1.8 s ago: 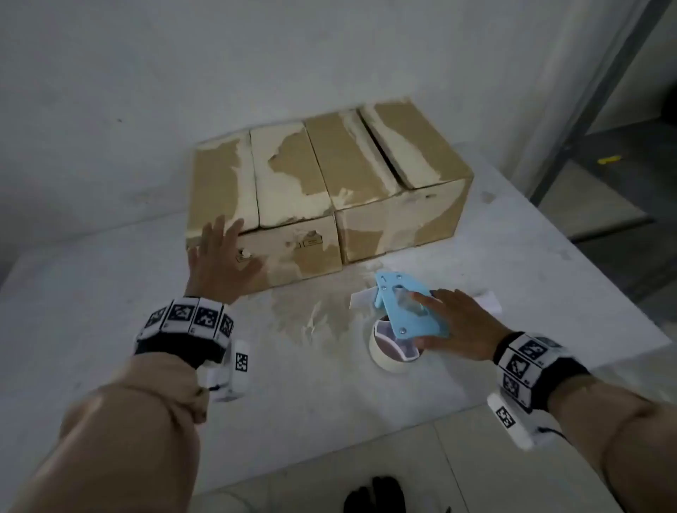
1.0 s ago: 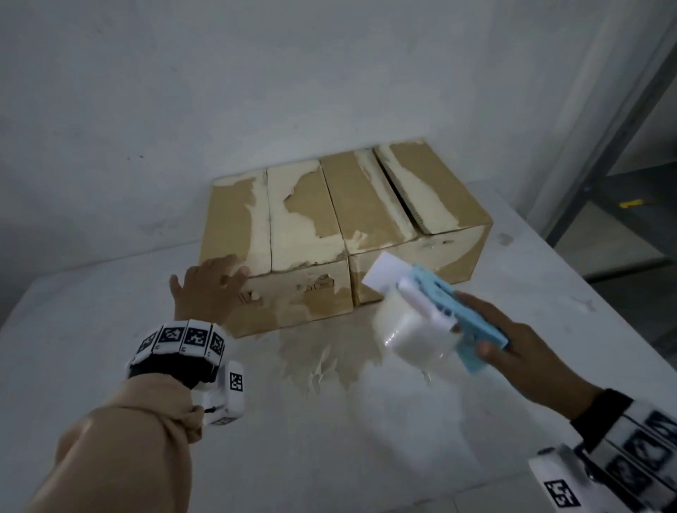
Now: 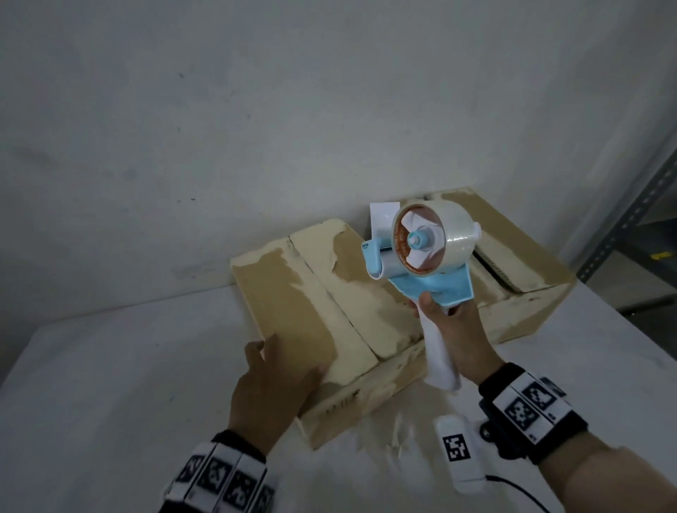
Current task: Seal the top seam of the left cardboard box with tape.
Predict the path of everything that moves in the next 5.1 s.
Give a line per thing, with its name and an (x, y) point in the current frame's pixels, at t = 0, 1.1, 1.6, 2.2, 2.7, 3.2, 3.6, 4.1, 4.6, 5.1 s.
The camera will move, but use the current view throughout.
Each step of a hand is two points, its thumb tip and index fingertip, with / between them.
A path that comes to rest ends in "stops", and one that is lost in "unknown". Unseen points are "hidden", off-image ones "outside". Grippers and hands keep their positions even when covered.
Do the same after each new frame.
worn cardboard box: (330, 323) (356, 389) (347, 410) stops
blue and white tape dispenser: (425, 264) (383, 246) (358, 263) (359, 285) (337, 299) (351, 291) (331, 308) (327, 316) stops
left hand: (320, 367)/(283, 338) (294, 374)/(250, 345) (281, 286)/(300, 320) (271, 301)/(277, 312) (262, 315)/(270, 317) (251, 294)/(247, 311) (257, 308)/(250, 318) (259, 321)/(250, 331) (273, 354)/(274, 359) (273, 352)/(278, 379)
right hand: (423, 293)/(423, 262) (401, 280)/(383, 272) (381, 307)/(355, 280) (382, 335)/(370, 306) (358, 342)/(352, 311) (388, 336)/(383, 305) (369, 367)/(357, 315) (347, 373)/(347, 321) (347, 366)/(350, 317) (339, 363)/(345, 316)

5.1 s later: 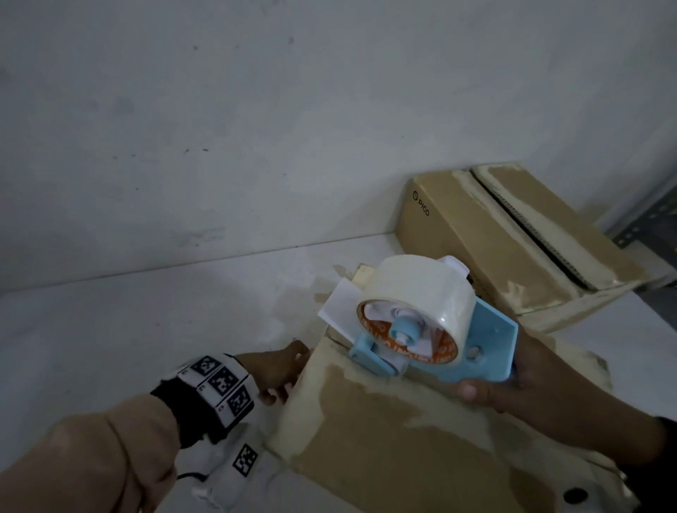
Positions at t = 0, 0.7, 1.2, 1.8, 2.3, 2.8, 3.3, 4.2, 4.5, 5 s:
worn cardboard box: (434, 434) (434, 434) (433, 439) (433, 434) (446, 439) (434, 432) (421, 421) (455, 421) (446, 416) (396, 372)
blue and white tape dispenser: (421, 326) (430, 331) (416, 315) (404, 308) (443, 327) (523, 361) (501, 347) outside (676, 452) (594, 400)
left hand: (306, 342)/(309, 372) (354, 382)/(346, 323) (331, 365)/(326, 307) (339, 370)/(335, 309) (336, 366)/(331, 304) (440, 411)/(399, 340) (451, 410)/(383, 326) (535, 451)/(444, 358) (546, 486)/(485, 378) (453, 407)/(432, 339)
right hand: (472, 399)/(442, 323) (477, 398)/(443, 331) (430, 365)/(423, 327) (418, 351)/(415, 325) (452, 386)/(449, 344) (553, 422)/(544, 364) (513, 395)/(481, 333) outside outside (612, 479)/(591, 409)

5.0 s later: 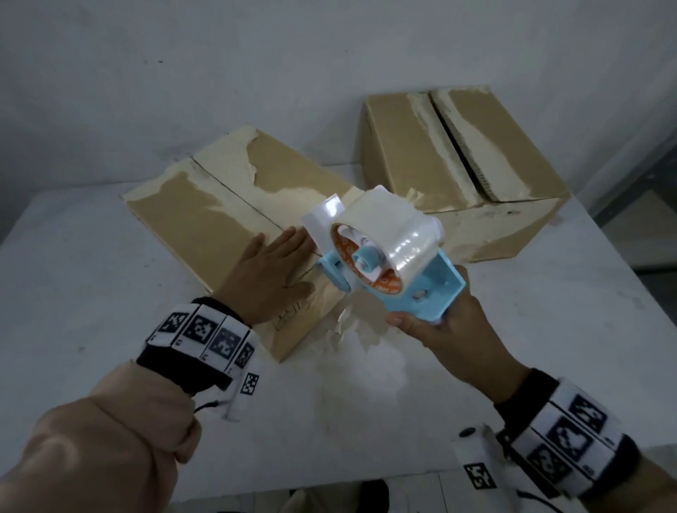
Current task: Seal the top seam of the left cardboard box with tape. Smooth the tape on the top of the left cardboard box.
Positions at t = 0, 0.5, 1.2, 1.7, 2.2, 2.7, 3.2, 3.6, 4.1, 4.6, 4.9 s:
worn cardboard box: (249, 231) (265, 226) (260, 226) (259, 226) (254, 224) (257, 225) (239, 231) (217, 222) (191, 186) (230, 204) (225, 204)
blue and white tape dispenser: (385, 254) (384, 291) (382, 304) (441, 292) (413, 300) (400, 337) (376, 338) (316, 310) stops
left hand: (316, 279)/(318, 228) (315, 284)/(309, 222) (313, 285)/(308, 224) (334, 281)/(313, 227) (332, 258)/(301, 213) (317, 292)/(300, 219) (313, 318)/(295, 231) (272, 282)/(242, 275) (207, 271)/(200, 219) (217, 226)/(182, 209) (253, 229)/(243, 204)
right hand: (385, 316)/(407, 276) (380, 354)/(413, 303) (393, 336)/(418, 302) (438, 354)/(469, 302) (418, 349)/(445, 301) (425, 386)/(430, 326) (395, 319)/(402, 282) (298, 299)/(293, 265) (284, 267)/(297, 250) (354, 311)/(370, 281) (395, 322)/(417, 298)

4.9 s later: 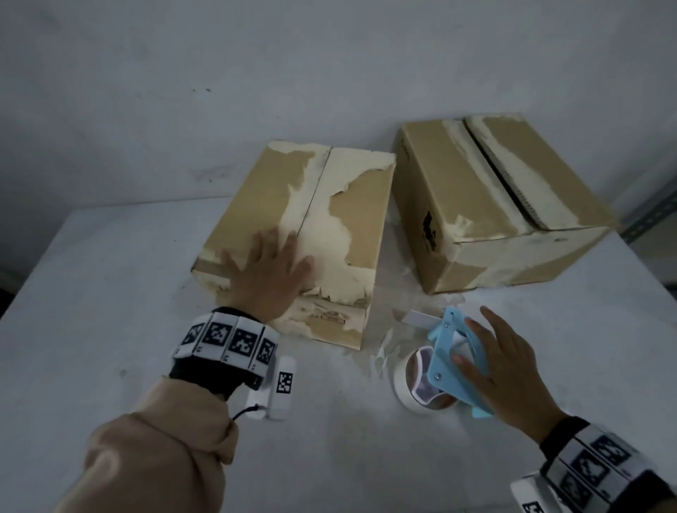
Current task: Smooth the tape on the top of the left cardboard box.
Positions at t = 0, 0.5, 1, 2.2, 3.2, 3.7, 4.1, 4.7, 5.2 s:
worn cardboard box: (303, 238) (310, 252) stops
blue and white tape dispenser: (442, 365) (472, 381) (595, 371) (295, 108) (218, 169) (181, 200) (120, 257) (197, 274) (211, 274)
left hand: (305, 255)/(291, 229) (308, 260)/(293, 228) (304, 246)/(286, 234) (274, 201)/(304, 238) (261, 249)/(268, 241) (207, 253)/(205, 266) (190, 275)/(186, 289) (197, 282)/(195, 297) (216, 310)/(206, 314)
right hand: (451, 351)/(465, 324) (472, 416)/(486, 342) (550, 366)/(534, 326) (412, 203)/(401, 184) (368, 271)/(379, 197) (372, 315)/(383, 226) (296, 330)/(316, 245) (283, 332)/(316, 268) (294, 333)/(320, 266)

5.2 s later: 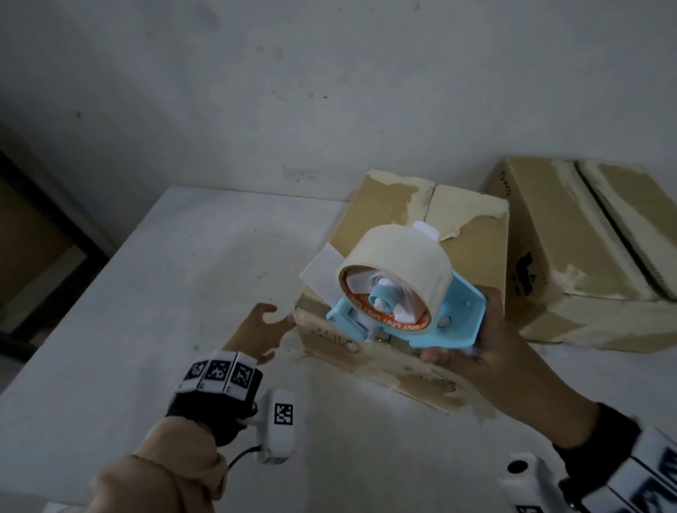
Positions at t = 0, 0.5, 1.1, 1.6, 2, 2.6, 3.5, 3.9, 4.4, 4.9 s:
worn cardboard box: (407, 280) (417, 275) (406, 271) (407, 274) (416, 277) (420, 286) (413, 282) (409, 282) (399, 280) (392, 269)
blue and white tape dispenser: (398, 291) (391, 291) (491, 345) (492, 342) (533, 372) (580, 414) (557, 411) stops
left hand: (297, 308)/(283, 309) (313, 286)/(313, 304) (300, 262)/(299, 285) (374, 312)/(352, 267) (392, 317)/(355, 267) (399, 317)/(354, 267) (400, 315)/(355, 267) (399, 318)/(353, 270) (389, 318)/(354, 285) (391, 310)/(373, 275)
right hand: (439, 363)/(445, 293) (415, 355)/(441, 284) (544, 450)/(525, 345) (526, 436)/(546, 360) (578, 477)/(588, 391) (611, 507)/(631, 420) (577, 442)/(564, 392) (427, 401)/(461, 341) (489, 354)/(467, 291) (389, 307)/(384, 276)

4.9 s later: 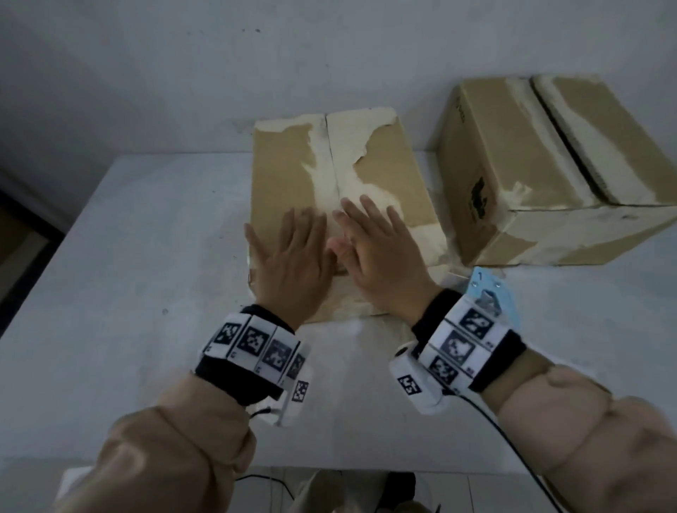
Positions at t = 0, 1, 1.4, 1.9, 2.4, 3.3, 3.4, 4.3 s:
left hand: (335, 244)/(323, 216) (350, 270)/(332, 242) (394, 285)/(374, 224) (415, 268)/(408, 241) (407, 270)/(405, 245) (346, 271)/(320, 242) (296, 276)/(279, 248) (240, 275)/(248, 267)
right hand: (329, 239)/(332, 214) (382, 263)/(383, 241) (441, 298)/(448, 237) (438, 261)/(437, 237) (447, 238)/(433, 238) (339, 248)/(337, 225) (326, 263)/(331, 238) (339, 253)/(341, 225)

